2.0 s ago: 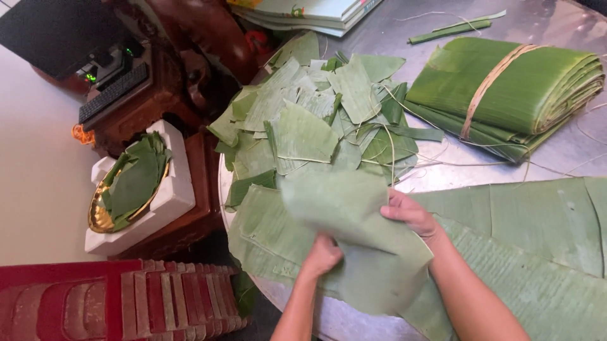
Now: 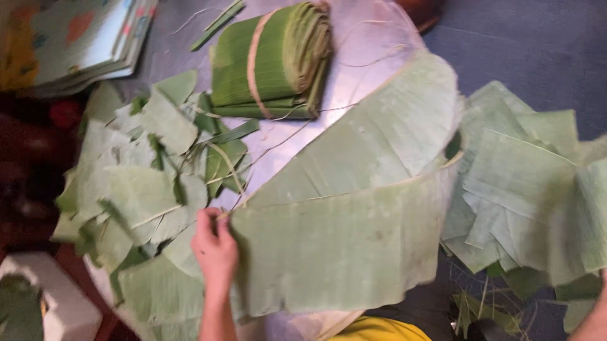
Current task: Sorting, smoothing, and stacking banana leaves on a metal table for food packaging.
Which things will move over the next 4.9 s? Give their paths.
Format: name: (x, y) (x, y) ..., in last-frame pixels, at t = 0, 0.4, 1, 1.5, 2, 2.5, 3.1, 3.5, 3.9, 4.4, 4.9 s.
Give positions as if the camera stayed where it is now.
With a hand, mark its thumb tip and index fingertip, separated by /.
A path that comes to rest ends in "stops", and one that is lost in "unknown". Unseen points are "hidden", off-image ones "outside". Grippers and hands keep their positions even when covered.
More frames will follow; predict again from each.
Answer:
banana leaf with broad rounded end: (327, 248) (328, 243) (329, 251) (298, 252) (310, 247) (332, 197) (352, 205) (347, 212) (343, 212) (341, 211) (339, 215)
large rectangular banana leaf piece: hidden hidden hidden hidden hidden (227, 317) (247, 314) (241, 312) (226, 291) (216, 269) (187, 257)
left hand: (221, 218)/(222, 216) (178, 230)/(177, 228) (297, 216)/(293, 207) (290, 212)/(283, 214) (287, 232)/(286, 224) (275, 256)/(287, 258) (277, 242)/(275, 250) (274, 246)/(277, 250) (242, 207)/(246, 209) (222, 183)/(226, 184) (243, 184)/(237, 159)

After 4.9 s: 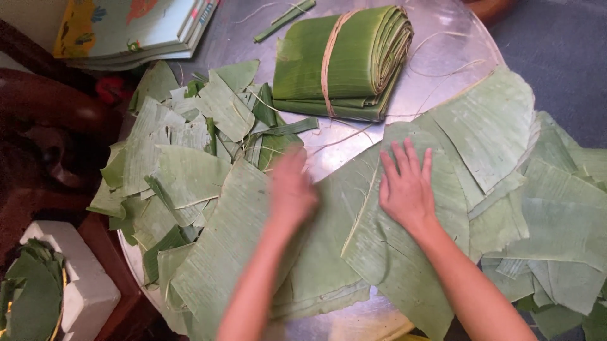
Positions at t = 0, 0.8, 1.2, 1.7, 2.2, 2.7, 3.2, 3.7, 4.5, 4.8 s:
left hand: (305, 179)/(304, 152) (362, 187)/(359, 191) (350, 196)/(352, 199) (342, 192)/(350, 192) (332, 190)/(328, 193) (365, 196)/(360, 201) (337, 206)/(333, 208) (362, 214)/(361, 220) (332, 218)/(334, 224) (352, 226)/(346, 236)
right hand: (383, 177)/(380, 153) (378, 197)/(374, 165) (377, 197)/(372, 166) (363, 218)/(371, 183) (367, 219)/(373, 182) (369, 223)/(369, 185) (371, 219)/(373, 186) (366, 219)/(365, 186) (366, 220)/(372, 190) (360, 227)/(368, 192)

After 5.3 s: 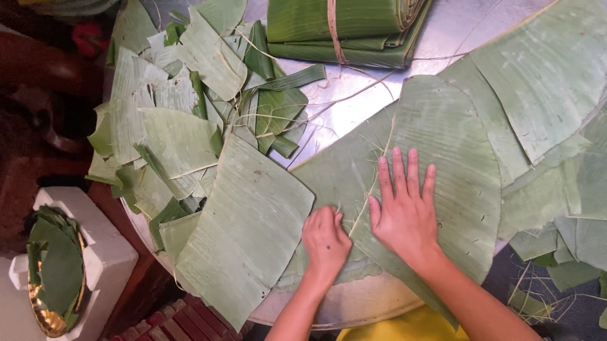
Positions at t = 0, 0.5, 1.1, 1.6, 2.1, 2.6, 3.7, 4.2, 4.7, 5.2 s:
banana leaf with broad rounded end: (432, 185) (439, 188) (434, 195) (509, 218) (577, 239) stops
large rectangular banana leaf piece: (245, 225) (245, 225) (245, 225) (242, 256) (319, 236) (384, 255) (390, 254) (377, 251) (379, 225) (384, 223)
left hand: (337, 214)/(336, 223) (348, 215)/(349, 221) (302, 237)/(294, 225) (315, 246)/(318, 239) (353, 227)/(357, 225) (362, 191)/(352, 190) (359, 132)/(356, 133) (310, 132)/(310, 135) (353, 151)/(337, 121) (306, 151)/(314, 147)
right hand: (370, 198)/(382, 158) (370, 198)/(385, 160) (458, 153)/(513, 120) unknown

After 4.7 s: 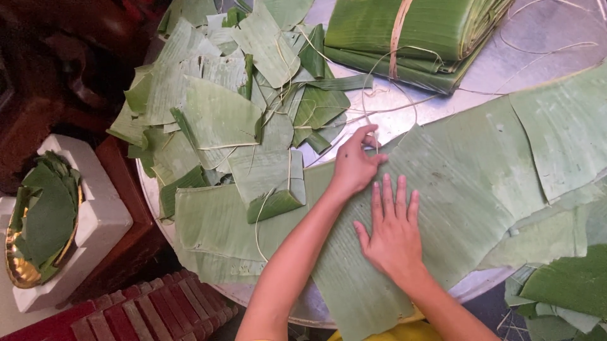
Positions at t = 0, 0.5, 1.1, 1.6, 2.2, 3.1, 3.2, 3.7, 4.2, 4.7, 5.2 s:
large rectangular banana leaf piece: (403, 227) (408, 227) (405, 223) (403, 221) (405, 215) (398, 226) (399, 225) (405, 218) (438, 195) (456, 199) (511, 195)
small rectangular banana leaf piece: hidden hidden hidden hidden hidden hidden hidden hidden (145, 230) (413, 220) (191, 84)
left hand: (385, 158)/(376, 128) (340, 149)/(350, 146) (321, 212)/(342, 192) (292, 208)/(298, 207) (258, 216)/(261, 204) (333, 304)/(310, 288) (342, 308)/(330, 296) (348, 303)/(344, 302) (228, 280)/(232, 268) (391, 247)/(381, 231) (195, 127)/(176, 130)
right hand: (353, 224)/(375, 186) (356, 224)/(366, 186) (341, 249)/(346, 213) (337, 254)/(331, 221) (319, 277)/(312, 239) (433, 205)/(451, 173) (410, 225)/(405, 197) (393, 238)/(379, 214) (397, 231)/(397, 202) (470, 193)/(479, 178) (603, 213)/outside

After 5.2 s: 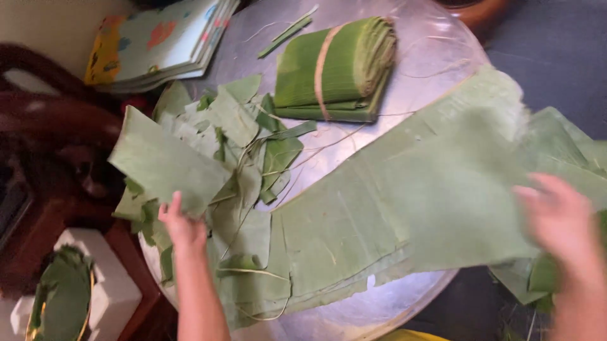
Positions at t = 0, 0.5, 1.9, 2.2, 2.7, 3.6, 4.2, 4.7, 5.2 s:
large rectangular banana leaf piece: (455, 194) (574, 235) hidden hidden hidden hidden hidden hidden hidden
small rectangular banana leaf piece: (169, 163) (183, 193) stops
long pale banana leaf: (346, 218) (379, 192) (337, 256) (324, 249) (284, 259) (284, 259) (296, 284) (268, 291) (310, 253)
small rounded banana leaf piece: hidden hidden (464, 182) (458, 188) (402, 175) (212, 181) (219, 184) (222, 188) (222, 188)
left hand: (177, 195)/(165, 202) (341, 190)/(337, 174) (333, 200)/(339, 195) (318, 186)/(321, 189) (411, 198)/(388, 139) (296, 220)/(282, 191) (254, 201)/(242, 172) (252, 198)/(235, 177) (363, 174)/(359, 157)
right hand: (522, 190)/(528, 181) outside (398, 178)/(396, 152) (410, 170)/(419, 141) (461, 174)/(430, 164) (333, 261)/(329, 233) (291, 236)/(291, 211) (347, 200)/(339, 199) (428, 150)/(419, 152)

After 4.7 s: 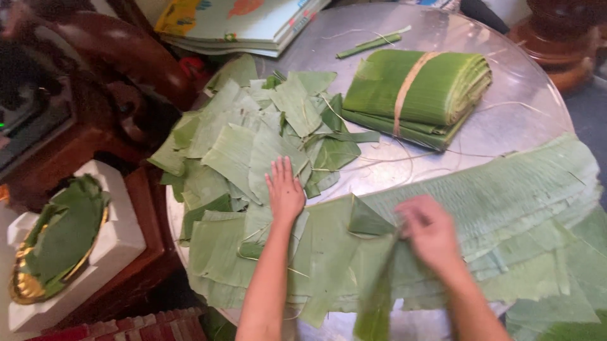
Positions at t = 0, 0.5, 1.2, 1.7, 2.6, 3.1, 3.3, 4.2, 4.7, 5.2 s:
long pale banana leaf: (351, 265) (387, 244) (408, 241) (408, 241) (408, 241) (408, 241) (408, 241) (379, 248) (382, 238) (369, 233)
square banana leaf piece: hidden hidden (519, 258) (517, 257) (511, 249) (511, 252) (512, 250) (494, 242) stops
narrow dark green leaf strip: hidden hidden hidden hidden hidden hidden hidden hidden (436, 241) (423, 193)
left hand: (296, 181)/(287, 157) (422, 191)/(422, 174) (483, 176)/(486, 166) (489, 168)/(485, 170) (425, 164)/(429, 160) (401, 155)/(400, 156) (391, 151)/(390, 152) (432, 190)/(414, 179) (423, 177)/(418, 178) (374, 159)/(371, 161)
right hand: (404, 210)/(395, 207) (488, 187)/(477, 187) (467, 217)/(494, 188) (448, 205)/(480, 185) (439, 206)/(469, 185) (436, 203)/(474, 185) (435, 204)/(475, 185) (378, 239)/(391, 216) (370, 237)/(389, 211) (363, 241)/(370, 206)

